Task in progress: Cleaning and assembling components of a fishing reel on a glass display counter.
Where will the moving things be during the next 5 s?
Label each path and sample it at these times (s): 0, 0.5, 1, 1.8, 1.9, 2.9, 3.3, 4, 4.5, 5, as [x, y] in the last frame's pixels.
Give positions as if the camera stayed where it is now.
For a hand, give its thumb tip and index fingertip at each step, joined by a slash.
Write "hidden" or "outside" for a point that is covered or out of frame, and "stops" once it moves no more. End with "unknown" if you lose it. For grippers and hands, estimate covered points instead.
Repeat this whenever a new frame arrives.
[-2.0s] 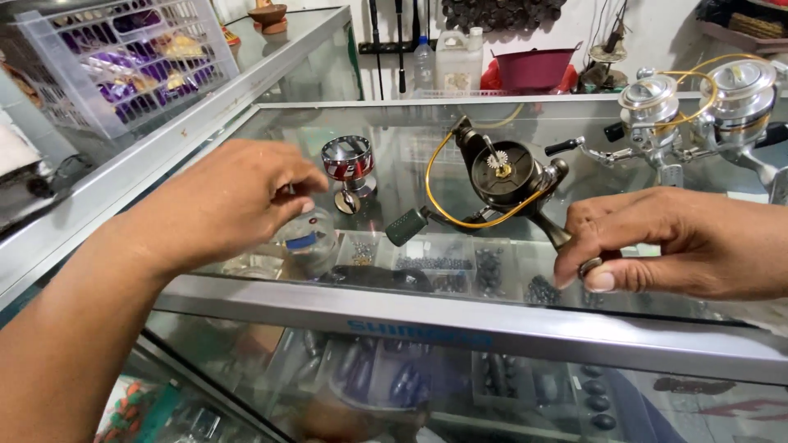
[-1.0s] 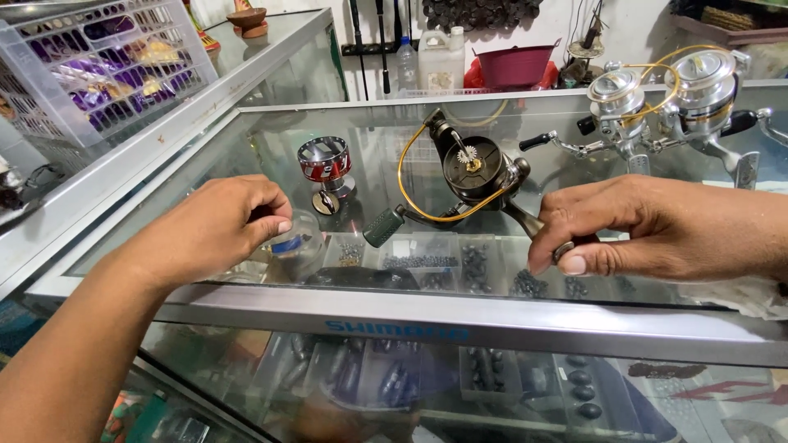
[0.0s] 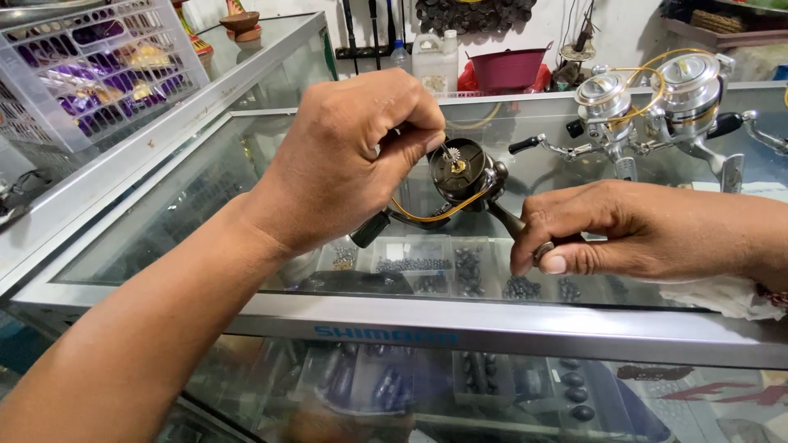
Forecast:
red and silver spool: [317, 167] [317, 167] [317, 167] [317, 167] [317, 167] [317, 167] [317, 167] [317, 167] [312, 164] [305, 123]
small red washer: hidden hidden [438, 133] [440, 132] [440, 133] [448, 146] [450, 150] [445, 151] stops
left hand: [431, 127]/[426, 145] [439, 130]/[447, 129] [439, 126]/[439, 133] [435, 133]/[439, 132] [433, 132]/[438, 133] [453, 162]/[451, 152] [424, 156]/[452, 124] [336, 181]/[341, 135] [331, 188]/[348, 134] [320, 125]/[311, 102]

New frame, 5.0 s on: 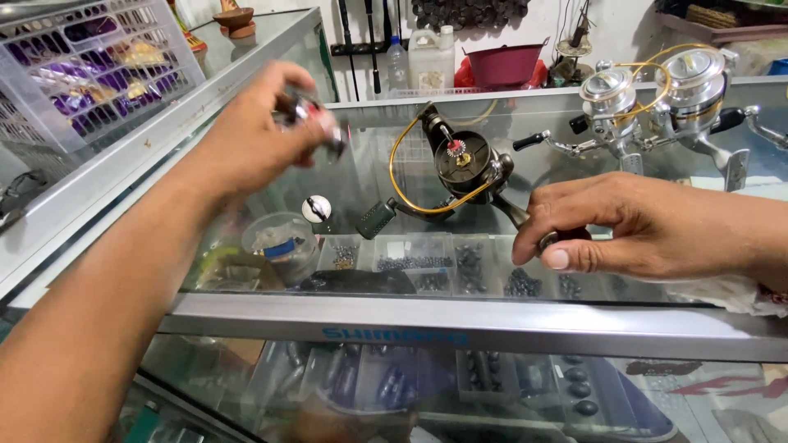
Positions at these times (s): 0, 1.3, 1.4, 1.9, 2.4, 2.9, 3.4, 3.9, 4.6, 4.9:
dark spinning reel body with gold bail: [470, 169] [465, 165] [465, 166] [466, 165] [467, 159] [468, 163] [472, 166] [469, 159] [471, 152] [472, 154]
red and silver spool: [313, 121] [409, 73] [404, 72] [413, 89] [410, 83] [423, 113] [437, 132] [417, 103] [426, 108] [429, 109]
small red washer: [454, 145] [450, 143] [449, 144] [448, 143] [448, 133] [447, 132] [445, 131] [443, 130] hidden hidden
left hand: [328, 123]/[317, 99] [429, 46]/[428, 21] [419, 42]/[410, 24] [419, 44]/[378, 55] [396, 28]/[379, 61] [431, 64]/[395, 86] [452, 96]/[409, 108] [416, 48]/[391, 84] [432, 54]/[397, 82] [435, 59]/[396, 86]
right hand: [546, 263]/[515, 269] [529, 262]/[509, 273] [529, 261]/[508, 272] [528, 260]/[504, 271] [523, 245]/[499, 253] [510, 253]/[483, 256] [506, 253]/[480, 253] [512, 222]/[496, 226] [518, 185]/[502, 198] [516, 188]/[497, 201]

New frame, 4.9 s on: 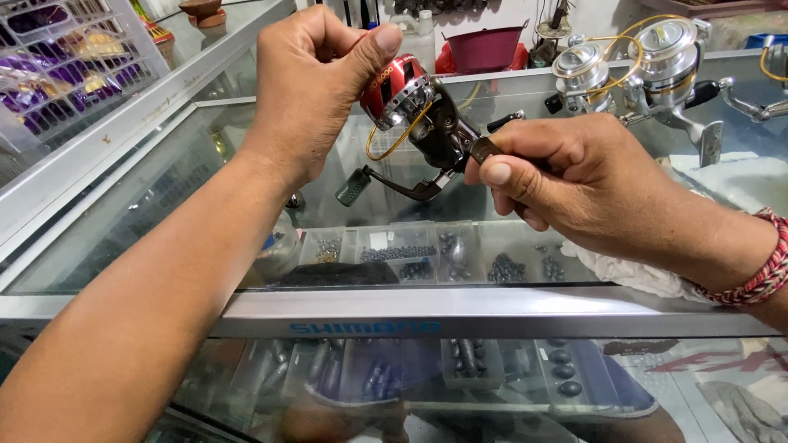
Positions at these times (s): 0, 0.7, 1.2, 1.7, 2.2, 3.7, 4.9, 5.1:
dark spinning reel body with gold bail: [441, 135] [455, 146] [458, 139] [461, 144] [467, 144] [457, 148] [407, 163] [410, 165]
red and silver spool: [394, 90] [417, 99] [420, 94] [418, 104] [421, 105] [427, 98] [426, 52] [425, 53]
left hand: [397, 34]/[358, 66] [431, 85]/[389, 100] [428, 126]/[412, 64] [422, 137]/[442, 66] [425, 127]/[434, 44] [424, 136]/[449, 97] [393, 65]/[399, 109] [395, 70]/[397, 115]
right hand: [487, 170]/[470, 185] [469, 236]/[461, 239] [498, 211]/[493, 233] [521, 196]/[514, 226] [522, 200]/[510, 227] [417, 94]/[395, 46] [440, 0]/[402, 7] [437, 2]/[399, 11]

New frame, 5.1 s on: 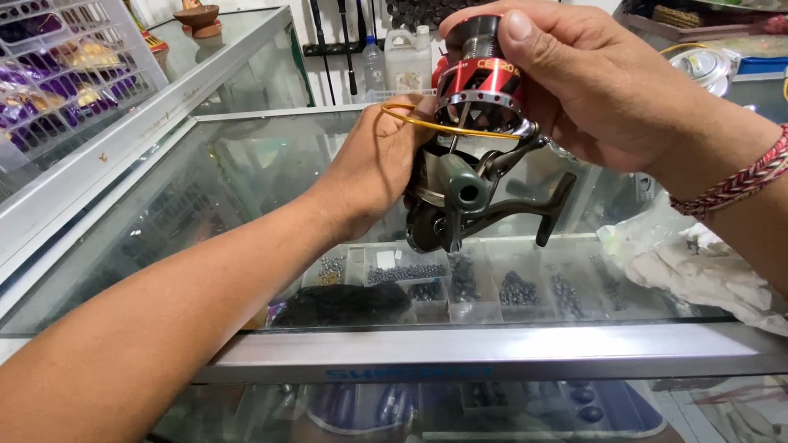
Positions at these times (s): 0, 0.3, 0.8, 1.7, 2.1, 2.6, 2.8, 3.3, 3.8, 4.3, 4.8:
dark spinning reel body with gold bail: [451, 191] [450, 189] [448, 188] [444, 177] [439, 177] [436, 182] [435, 175] [427, 194] [425, 209] [422, 212] [428, 208]
red and silver spool: [478, 76] [472, 82] [471, 110] [467, 53] [477, 70] [465, 77] [456, 88] [468, 129] [470, 154] [455, 168] [461, 168]
left hand: [441, 92]/[436, 137] [439, 95]/[451, 137] [433, 93]/[449, 122] [437, 107]/[419, 135] [438, 113]/[427, 139] [435, 97]/[416, 140] [421, 86]/[447, 120] [431, 106]/[461, 109] [417, 151]/[467, 121] [403, 219]/[446, 175] [409, 229]/[448, 178]
right hand: [505, 26]/[447, 31] [494, 35]/[440, 38] [497, 105]/[441, 61] [494, 10]/[503, 72] [490, 22]/[495, 77] [495, 31]/[485, 57] [500, 43]/[466, 52] [506, 132]/[451, 67] [495, 178]/[451, 98] [490, 194]/[451, 107] [551, 93]/[453, 103]

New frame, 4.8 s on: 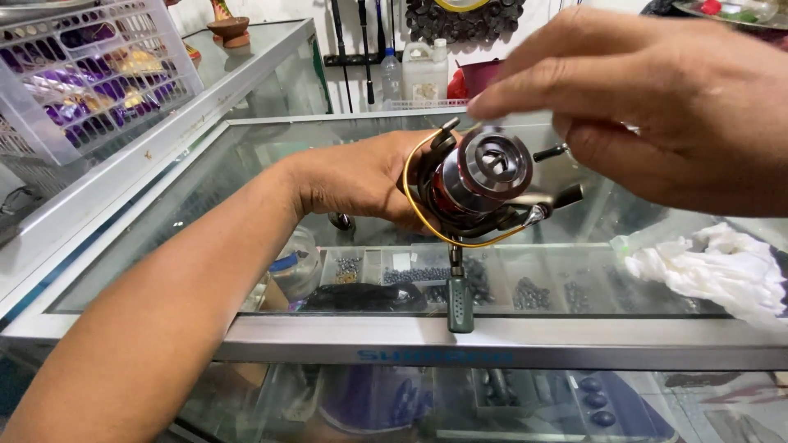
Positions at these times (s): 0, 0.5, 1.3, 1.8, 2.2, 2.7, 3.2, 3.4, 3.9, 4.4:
dark spinning reel body with gold bail: [456, 207] [449, 213] [458, 209] [479, 210] [478, 216] [471, 201] [461, 198] [460, 201] [455, 205] [453, 208]
red and silver spool: [483, 174] [477, 173] [482, 170] [495, 167] [508, 165] [488, 166] [477, 168] [475, 170] [474, 175] [472, 180]
black round drag knob: [341, 221] [341, 221] [377, 97] [495, 116] [504, 136] [520, 145] [506, 143] [503, 147] [495, 157] [490, 170]
left hand: [434, 228]/[471, 182] [410, 228]/[461, 140] [405, 132]/[419, 88] [499, 172]/[578, 10] [500, 178]/[587, 50] [393, 165]/[465, 124] [461, 230]/[493, 157] [461, 225]/[491, 165] [461, 228]/[490, 165] [459, 228]/[485, 166]
right hand: [570, 107]/[481, 114] [575, 96]/[522, 94] [547, 123]/[516, 94] [523, 173]/[509, 131] [536, 164]/[511, 145] [540, 137]/[525, 121] [537, 156]/[519, 145] [534, 158]/[519, 155] [525, 165]/[474, 139] [609, 143]/[522, 175]

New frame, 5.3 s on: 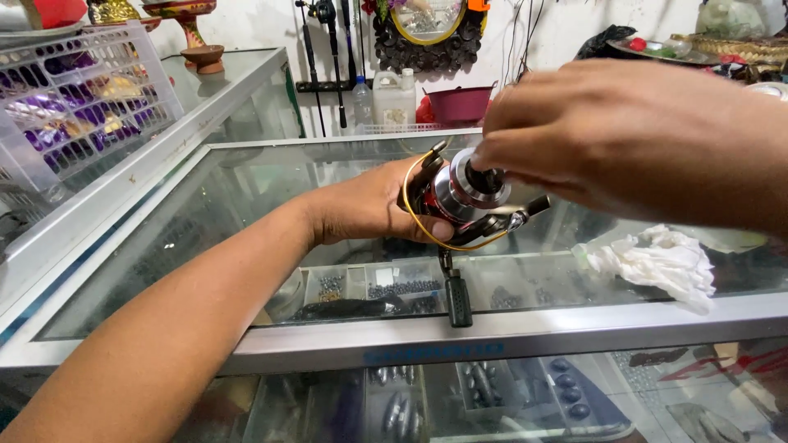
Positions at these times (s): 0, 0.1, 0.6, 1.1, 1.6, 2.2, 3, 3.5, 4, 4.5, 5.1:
black round drag knob: [484, 176] [480, 175] [482, 175] [481, 176] [481, 172] [468, 176] stops
right hand: [518, 175]/[510, 169] [494, 176]/[516, 165] [491, 178]/[507, 163] [493, 182]/[502, 160] [512, 181]/[499, 163] [481, 178]/[498, 165] [516, 178]/[481, 162] [516, 195]/[500, 183] [509, 195]/[476, 177] [482, 150]/[454, 135] [495, 187]/[465, 173]

